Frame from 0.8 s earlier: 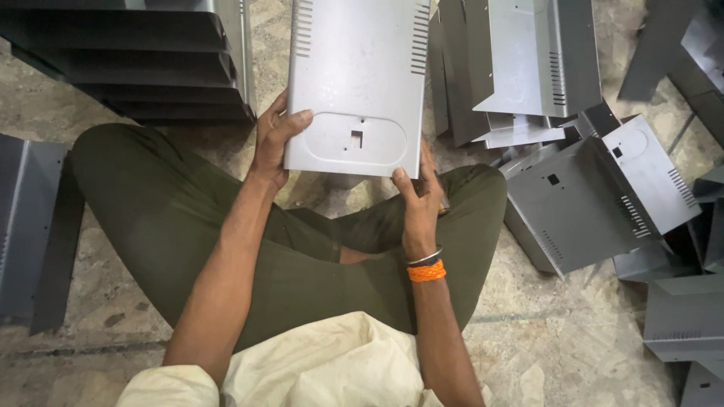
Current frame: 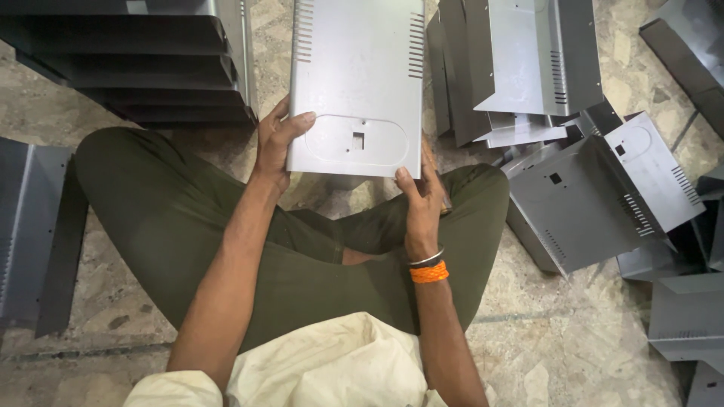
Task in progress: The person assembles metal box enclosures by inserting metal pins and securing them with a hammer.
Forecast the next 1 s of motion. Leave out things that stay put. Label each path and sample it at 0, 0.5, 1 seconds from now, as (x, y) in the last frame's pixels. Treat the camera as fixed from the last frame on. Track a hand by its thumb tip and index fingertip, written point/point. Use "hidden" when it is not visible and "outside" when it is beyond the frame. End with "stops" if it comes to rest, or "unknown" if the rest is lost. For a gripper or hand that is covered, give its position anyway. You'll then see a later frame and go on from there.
right hand: (401, 169)/(416, 140) (422, 141)/(429, 133) (424, 143)/(427, 146)

